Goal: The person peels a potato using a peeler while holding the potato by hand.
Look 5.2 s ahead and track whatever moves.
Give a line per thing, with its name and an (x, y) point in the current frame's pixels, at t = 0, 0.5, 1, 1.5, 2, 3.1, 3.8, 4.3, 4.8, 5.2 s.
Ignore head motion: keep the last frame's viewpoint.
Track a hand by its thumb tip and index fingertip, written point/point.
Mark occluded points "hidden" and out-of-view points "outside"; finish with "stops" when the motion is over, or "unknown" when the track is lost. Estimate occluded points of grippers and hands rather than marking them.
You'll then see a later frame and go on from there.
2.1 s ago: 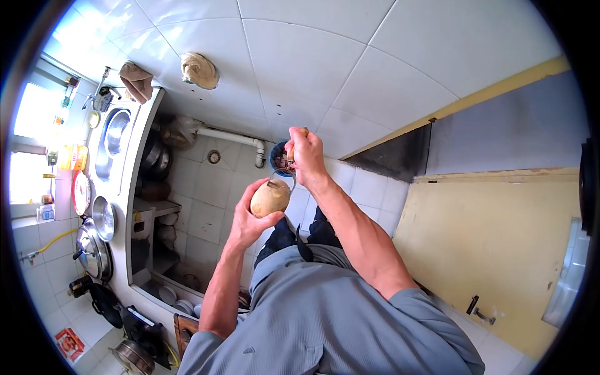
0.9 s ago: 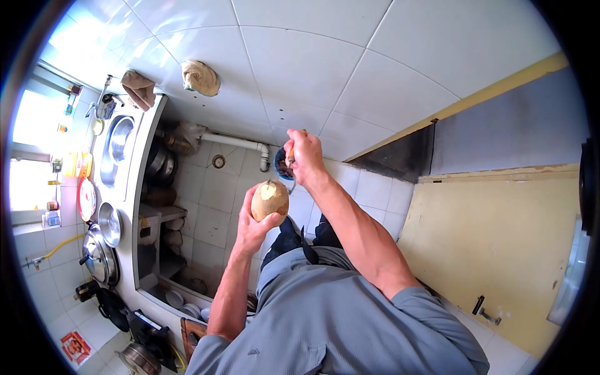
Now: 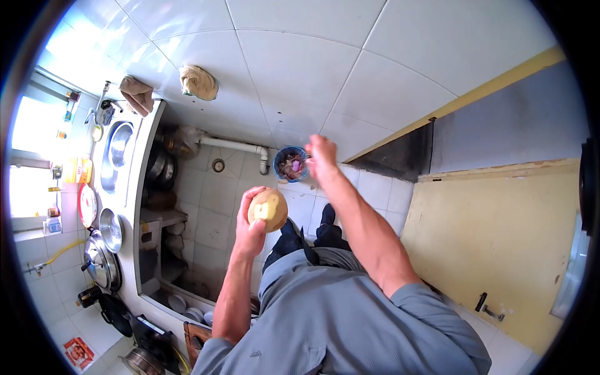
large potato: (268, 210) (266, 200) (262, 202) (262, 205) (279, 206) (282, 210) (287, 211) (287, 217) (290, 216) (281, 211)
metal peeler with wooden handle: (308, 157) (278, 168) (298, 160) (314, 155) (290, 170) (294, 175) (301, 173) (323, 161) (305, 165) (319, 167)
left hand: (265, 217)/(264, 186) (245, 202)/(266, 183) (242, 210)/(263, 181) (225, 205)/(264, 183) (255, 211)/(287, 187) (283, 235)/(279, 184) (285, 236)/(284, 183) (292, 251)/(281, 186) (291, 246)/(280, 188) (265, 226)/(283, 185)
right hand: (313, 136)/(313, 143) (287, 129)/(283, 133) (303, 127)/(302, 133) (321, 130)/(320, 136) (293, 131)/(290, 138) (292, 142)/(293, 149) (301, 133)/(299, 141) (328, 139)/(328, 145) (304, 137)/(300, 141) (322, 133)/(320, 139)

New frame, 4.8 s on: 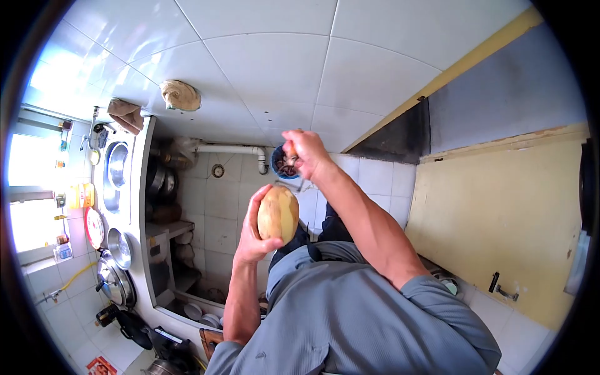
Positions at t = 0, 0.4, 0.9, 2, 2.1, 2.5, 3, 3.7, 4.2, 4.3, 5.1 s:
metal peeler with wooden handle: (292, 161) (304, 162) (292, 178) (296, 173) (288, 177) (315, 152) (317, 152) (298, 161) (295, 166) (311, 154) (320, 161)
left hand: (281, 246)/(267, 188) (251, 228)/(269, 185) (247, 194)/(281, 187) (259, 195)/(288, 192) (261, 194)/(290, 190) (258, 206)/(286, 192) (262, 219)/(278, 187) (255, 207)/(280, 181) (256, 219)/(286, 188) (256, 229)/(285, 192) (244, 209)/(282, 188)
right hand: (286, 133)/(284, 138) (302, 127)/(302, 133) (285, 136)/(281, 138) (295, 134)/(292, 136) (286, 138)/(284, 141) (318, 124)/(317, 129) (322, 130)/(322, 134) (298, 128)/(298, 133) (291, 131)/(288, 135) (308, 127)/(307, 131) (323, 131)/(323, 138)

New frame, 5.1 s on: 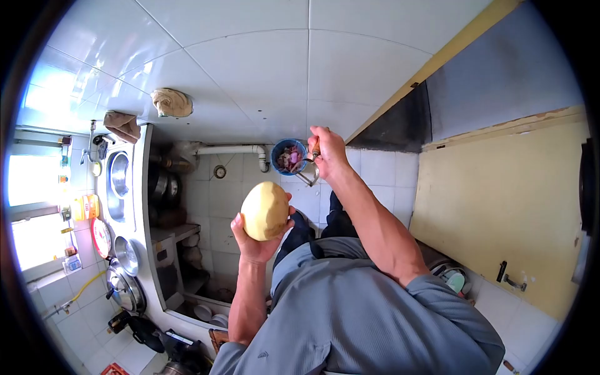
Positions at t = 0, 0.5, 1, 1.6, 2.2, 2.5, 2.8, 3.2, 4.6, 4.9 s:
large potato: (264, 211) (268, 199) (274, 203) (275, 203) (273, 204) (270, 207) (268, 212) (268, 200) (275, 211) (275, 209)
metal peeler with wooden handle: (313, 157) (290, 181) (293, 174) (286, 172) (289, 166) (309, 153) (314, 151) (297, 171) (313, 150) (299, 157)
left hand: (235, 211)/(274, 188) (244, 193)/(277, 183) (252, 194)/(285, 188) (253, 192)/(283, 188) (250, 197)/(280, 189) (248, 203)/(277, 188) (241, 208)/(273, 185) (240, 192)/(276, 181) (252, 203)/(286, 191) (252, 204)/(285, 190)
right hand: (313, 127)/(314, 133) (286, 143)/(283, 143) (287, 138)/(284, 138) (280, 134)/(279, 137) (286, 131)/(285, 135) (313, 118)/(309, 125) (316, 121)/(315, 126) (293, 129)/(290, 131) (310, 114)/(309, 117) (298, 119)/(295, 124)

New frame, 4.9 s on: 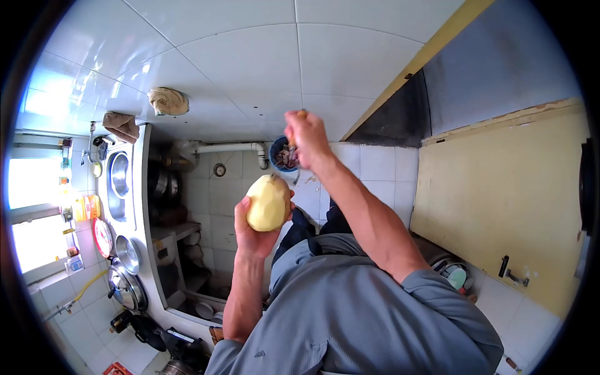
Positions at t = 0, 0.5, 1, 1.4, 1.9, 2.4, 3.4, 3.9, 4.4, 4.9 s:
large potato: (267, 202) (265, 207) (269, 209) (271, 212) (268, 216) (263, 197) (267, 202) (274, 208) stops
metal peeler with wooden handle: (292, 150) (296, 142) (284, 159) (296, 157) (311, 149) (304, 168) (305, 161) (308, 153) (306, 146) (311, 144)
left hand: (244, 197)/(277, 183) (246, 207)/(271, 183) (260, 222)/(271, 182) (264, 225)/(278, 190) (254, 226)/(276, 192) (240, 189)/(271, 177) (245, 195)/(272, 186) (253, 201)/(282, 190) (253, 205)/(280, 191) (258, 212)/(282, 191)
right hand: (290, 113)/(287, 118) (294, 108)/(293, 114) (276, 123)/(273, 125) (287, 119)/(285, 121) (312, 114)/(309, 115) (301, 124)/(297, 125) (301, 119)/(299, 120) (303, 113)/(299, 117) (302, 109)/(299, 112) (309, 108)/(307, 109)

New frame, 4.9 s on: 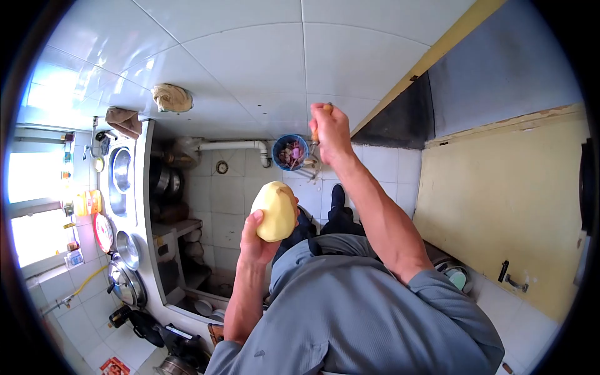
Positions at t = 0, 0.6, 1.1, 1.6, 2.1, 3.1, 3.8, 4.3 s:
large potato: (275, 211) (274, 207) (277, 209) (271, 196) (277, 208) (280, 210) (276, 214) (278, 214)
metal peeler with wooden handle: (314, 143) (305, 155) (314, 149) (305, 170) (318, 139) (307, 152) (316, 146) (317, 144)
left hand: (259, 211)/(284, 190) (259, 210)/(281, 186) (260, 210)/(281, 187) (251, 188)/(279, 180) (259, 199)/(286, 192) (259, 202)/(290, 193) (257, 209)/(287, 194) (262, 212)/(286, 193)
right hand: (313, 107)/(311, 108) (304, 116)/(300, 118) (313, 116)/(311, 119) (307, 128)/(304, 128) (322, 103)/(319, 106) (307, 114)/(305, 116) (317, 113)/(316, 115) (320, 111)/(317, 116)

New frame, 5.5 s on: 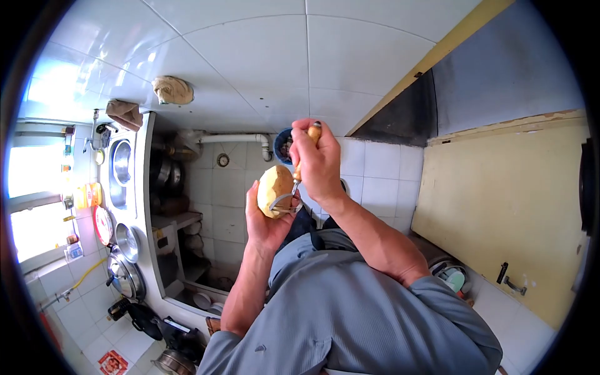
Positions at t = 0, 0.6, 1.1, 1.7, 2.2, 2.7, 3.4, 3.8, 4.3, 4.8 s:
large potato: (276, 191) (275, 197) (279, 199) (281, 205) (284, 208) (283, 211) (273, 196) (284, 193) (285, 202) (285, 205)
metal peeler with wooden handle: (299, 172) (318, 133) (311, 143) (325, 137) (322, 139) (326, 135) (328, 148) (297, 170) (323, 140) (324, 141)
left hand: (254, 182)/(284, 175) (255, 183)/(284, 177) (257, 187)/(287, 181) (260, 196)/(291, 180) (270, 214)/(291, 183) (286, 227)/(285, 182) (249, 185)/(286, 177) (261, 178)/(294, 176) (265, 185)/(296, 183) (262, 191)/(295, 185)
right hand: (297, 131)/(295, 128) (326, 98)/(323, 100) (313, 105)/(312, 107) (327, 103)/(325, 106) (324, 106)/(321, 109) (327, 102)/(324, 106) (332, 110)/(330, 112) (291, 132)/(288, 131) (325, 101)/(323, 102) (327, 104)/(325, 106)

